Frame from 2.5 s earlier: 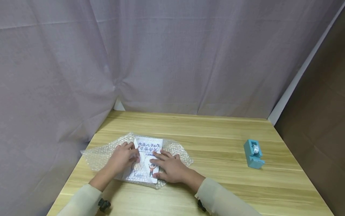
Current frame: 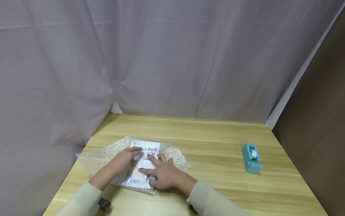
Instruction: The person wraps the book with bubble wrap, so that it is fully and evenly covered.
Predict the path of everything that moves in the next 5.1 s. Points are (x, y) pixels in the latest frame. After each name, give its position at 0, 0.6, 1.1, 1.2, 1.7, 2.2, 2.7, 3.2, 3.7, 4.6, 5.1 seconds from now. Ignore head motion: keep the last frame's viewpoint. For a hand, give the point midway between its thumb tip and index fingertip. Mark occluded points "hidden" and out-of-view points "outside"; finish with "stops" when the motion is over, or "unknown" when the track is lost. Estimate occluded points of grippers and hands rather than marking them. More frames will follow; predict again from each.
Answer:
clear bubble wrap sheet: (134, 164) (134, 164) (134, 164) (133, 164) (134, 164) (135, 164) (138, 165) (145, 165) (147, 165) stops
left hand: (146, 156) (106, 145) (101, 149) (100, 150) (99, 146) (110, 140) (122, 141) (135, 143) (144, 150) (153, 161) (154, 166)
right hand: (149, 173) (150, 173) (150, 173) (150, 173) (150, 173) (150, 173) (150, 173) (150, 174) (150, 174) (154, 166) (158, 164)

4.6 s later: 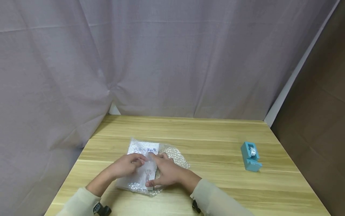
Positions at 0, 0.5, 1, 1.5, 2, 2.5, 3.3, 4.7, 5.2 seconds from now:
clear bubble wrap sheet: (148, 166) (148, 167) (148, 167) (148, 167) (151, 168) (150, 167) (144, 167) (140, 167) (140, 167)
left hand: (152, 162) (153, 167) (161, 159) (162, 160) (162, 160) (162, 160) (161, 160) (152, 152) (148, 152)
right hand: (153, 167) (157, 164) (158, 166) (163, 166) (183, 157) (183, 162) (169, 148) (156, 163) (154, 168)

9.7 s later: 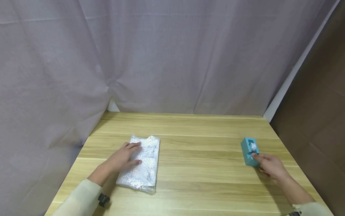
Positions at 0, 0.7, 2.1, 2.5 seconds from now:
right hand: (258, 154) (259, 154) (258, 162) (259, 163)

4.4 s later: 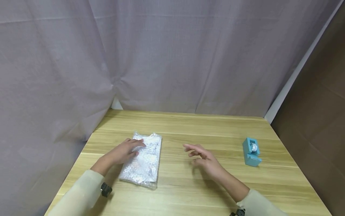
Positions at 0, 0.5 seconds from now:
strip of clear tape: (185, 147) (166, 144)
right hand: (192, 152) (174, 151)

